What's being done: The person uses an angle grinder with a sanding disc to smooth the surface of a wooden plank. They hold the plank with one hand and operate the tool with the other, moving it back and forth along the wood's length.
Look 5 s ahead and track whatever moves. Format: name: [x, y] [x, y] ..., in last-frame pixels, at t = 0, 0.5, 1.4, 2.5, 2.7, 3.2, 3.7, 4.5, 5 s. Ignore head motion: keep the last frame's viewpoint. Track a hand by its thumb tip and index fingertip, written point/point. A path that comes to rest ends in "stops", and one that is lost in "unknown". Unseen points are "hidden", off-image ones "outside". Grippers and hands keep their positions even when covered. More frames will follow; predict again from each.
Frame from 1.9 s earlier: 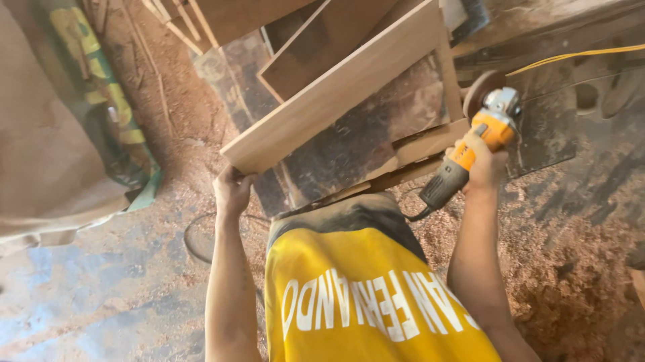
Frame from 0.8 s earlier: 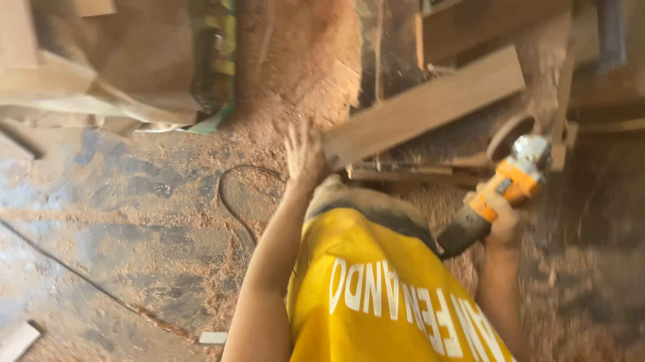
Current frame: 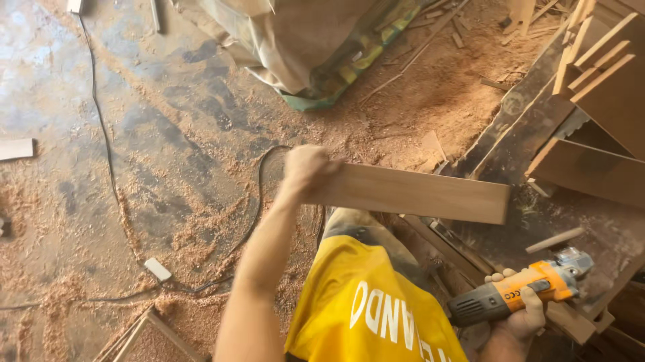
orange and grey angle grinder: [526, 288] [494, 243] [474, 259] outside outside outside [525, 341] [509, 297] [468, 249]
pale wooden plank: [408, 192] [300, 144] outside stops
brown wooden plank with a dark patch: [597, 175] [597, 175] [597, 175] [627, 274] [581, 285] [512, 246] [476, 246] [476, 246] [491, 238]
left hand: [345, 159]/[320, 169] [273, 171]/[258, 190] [326, 66]/[308, 59] [542, 239]/[537, 221] [496, 233]/[493, 229] [430, 178]/[429, 156] [454, 342]/[465, 312] [441, 319]/[456, 294] [431, 178]/[420, 145]
right hand: [527, 290]/[522, 274] [486, 234]/[480, 220] [478, 269]/[474, 246] outside outside outside [529, 350]/[547, 337] [495, 290]/[547, 302] [451, 251]/[492, 247]

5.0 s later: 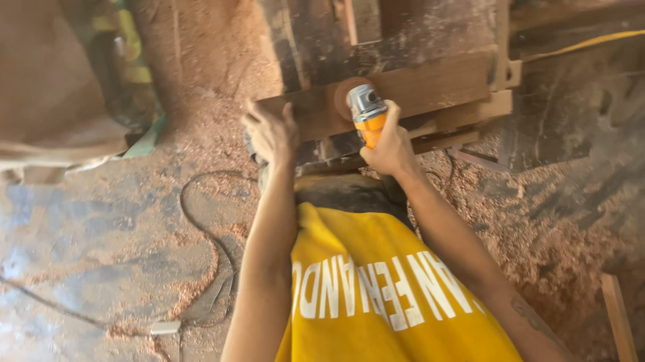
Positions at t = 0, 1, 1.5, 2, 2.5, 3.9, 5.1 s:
orange and grey angle grinder: [373, 125] [479, 113] [394, 121] [472, 119] [430, 126] [414, 118] [413, 152]
brown wooden plank with a dark patch: [373, 98] [384, 98] [403, 107] [392, 111] [393, 113] [386, 99] [391, 97]
left hand: [288, 107]/[243, 101] [276, 108]/[237, 97] [260, 98]/[259, 106] [257, 102]/[254, 116] [261, 103]/[254, 111] [263, 117]/[256, 120] [263, 116]/[254, 121]
right hand: [366, 142]/[386, 99] [465, 119]/[507, 96] [387, 145]/[418, 102] [458, 125]/[503, 99] [416, 138]/[459, 108] [405, 140]/[437, 103] [403, 170]/[433, 129]

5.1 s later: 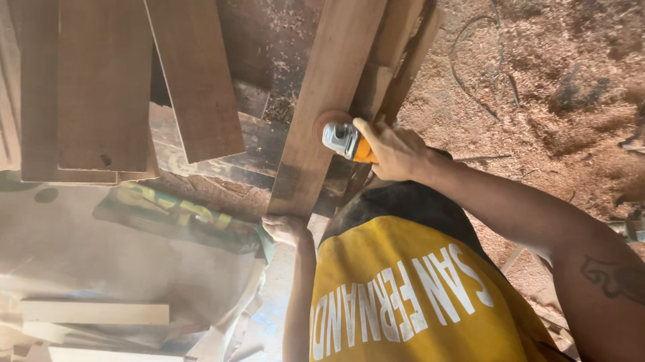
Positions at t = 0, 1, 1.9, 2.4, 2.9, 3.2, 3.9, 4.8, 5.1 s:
orange and grey angle grinder: [365, 147] [370, 131] [369, 120] [422, 15] [366, 68] [405, 13] [327, 157] [378, 48] outside
brown wooden plank with a dark patch: [326, 96] [324, 92] [324, 87] [335, 101] [334, 104] [335, 103] [339, 90] [325, 101] [320, 106]
left hand: [263, 216]/[269, 214] [263, 218]/[268, 216] [262, 214]/[269, 214] [266, 213]/[271, 212] [269, 213]/[274, 213] [272, 208]/[279, 205] [299, 202]/[286, 184] [292, 207]/[276, 188] [281, 212]/[250, 195]
right hand: [375, 164]/[359, 115] [382, 152]/[371, 97] [378, 143]/[373, 84] [409, 37]/outside [370, 89]/[369, 34] [395, 32]/outside [340, 168]/[318, 124] [372, 66]/[376, 3] outside

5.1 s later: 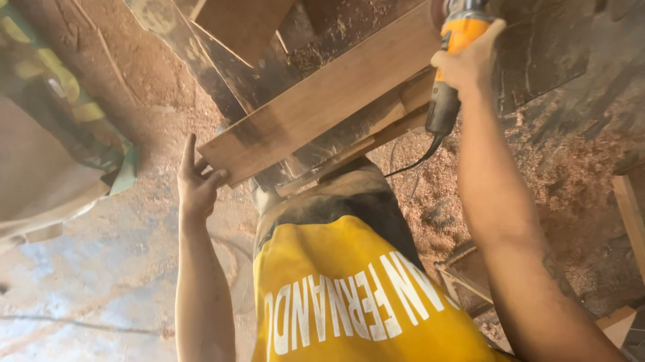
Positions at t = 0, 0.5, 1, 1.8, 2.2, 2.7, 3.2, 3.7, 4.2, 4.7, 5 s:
orange and grey angle grinder: [460, 50] [373, 128] [358, 153] [372, 134] [437, 78] [338, 166] [441, 93] [389, 114] [502, 112] [497, 150] [485, 162]
brown wooden plank with a dark patch: [328, 98] [346, 91] [336, 88] [315, 67] [310, 88] [332, 105] [334, 103] [329, 98] [366, 89] [363, 80] [368, 24]
left hand: [226, 173]/[197, 136] [246, 153]/[227, 124] [259, 156]/[241, 118] [222, 178]/[206, 139] [213, 191]/[197, 153] [241, 192]/[223, 158] [240, 194]/[225, 160] [232, 194]/[216, 161] [279, 160]/[265, 133] [377, 102]/[362, 28] [386, 52]/outside
right hand: [441, 61]/[493, 22] [363, 143]/[390, 100] [353, 168]/[375, 127] [364, 158]/[396, 111] [418, 96]/[469, 67] [336, 185]/[354, 136] [426, 108]/[478, 70] [386, 135]/[413, 84] [488, 110]/[534, 99] [484, 153]/[512, 142] [475, 158]/[503, 150]

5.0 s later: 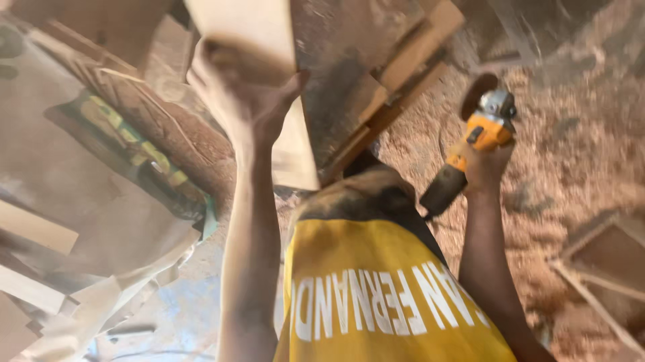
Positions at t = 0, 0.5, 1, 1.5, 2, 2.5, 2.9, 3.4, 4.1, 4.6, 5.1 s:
orange and grey angle grinder: [478, 143] [462, 134] [401, 110] [390, 100] [352, 122] [287, 146] [369, 59] [284, 154] [347, 66] [311, 126] [272, 189]
brown wooden plank with a dark patch: [260, 65] [269, 166] [276, 161] [285, 153] [267, 156] [280, 129] [278, 140] [275, 132] [276, 134] [272, 134] [260, 134]
left hand: [295, 79]/[206, 46] [230, 169]/[258, 172] [267, 201]/[257, 205] [271, 178]/[235, 174] [229, 184]/[199, 193] [221, 200]/[235, 203] [221, 208]/[235, 206] [225, 209]/[242, 200] [222, 209]/[249, 205] [220, 213]/[243, 201] [205, 230]/[236, 191]
right hand: [462, 142]/[497, 123] [439, 139]/[480, 103] [386, 125]/[410, 78] [381, 116]/[397, 68] [347, 137]/[356, 94] [297, 163]/[285, 119] [363, 74]/[377, 24] [289, 166]/[275, 124] [346, 84]/[349, 32] [312, 138]/[305, 94] [283, 199]/[259, 162]

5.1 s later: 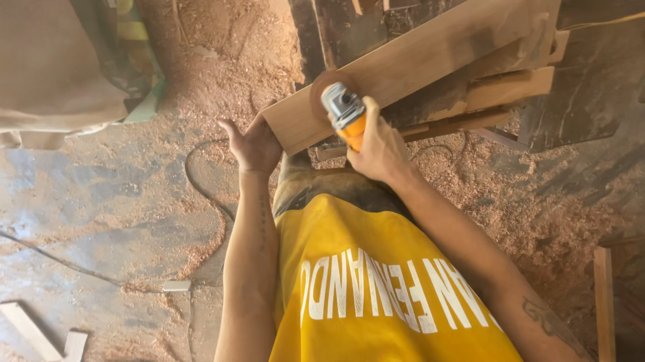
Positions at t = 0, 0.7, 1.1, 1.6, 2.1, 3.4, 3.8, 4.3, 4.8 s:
orange and grey angle grinder: [354, 131] [434, 105] [333, 141] [403, 144] [478, 180] [443, 141] [404, 120] [496, 115] [503, 96]
brown wooden plank with a dark patch: [401, 70] [398, 70] [411, 61] [399, 86] [418, 71] [424, 46] [432, 43] [450, 45] [458, 48]
left hand: [216, 121]/[277, 103] [224, 103]/[269, 96] [182, 81]/[229, 76] [286, 59]/[288, 57] [285, 93]/[287, 95] [314, 33]/[274, 36] [321, 28]/[283, 37] [308, 27]/[270, 42] [307, 37]/[268, 48]
right hand: [353, 147]/[368, 97] [418, 115]/[457, 79] [336, 156]/[344, 106] [390, 155]/[421, 117] [460, 172]/[504, 164] [425, 147]/[475, 118] [395, 133]/[439, 92] [480, 119]/[533, 97] [487, 102]/[541, 92]

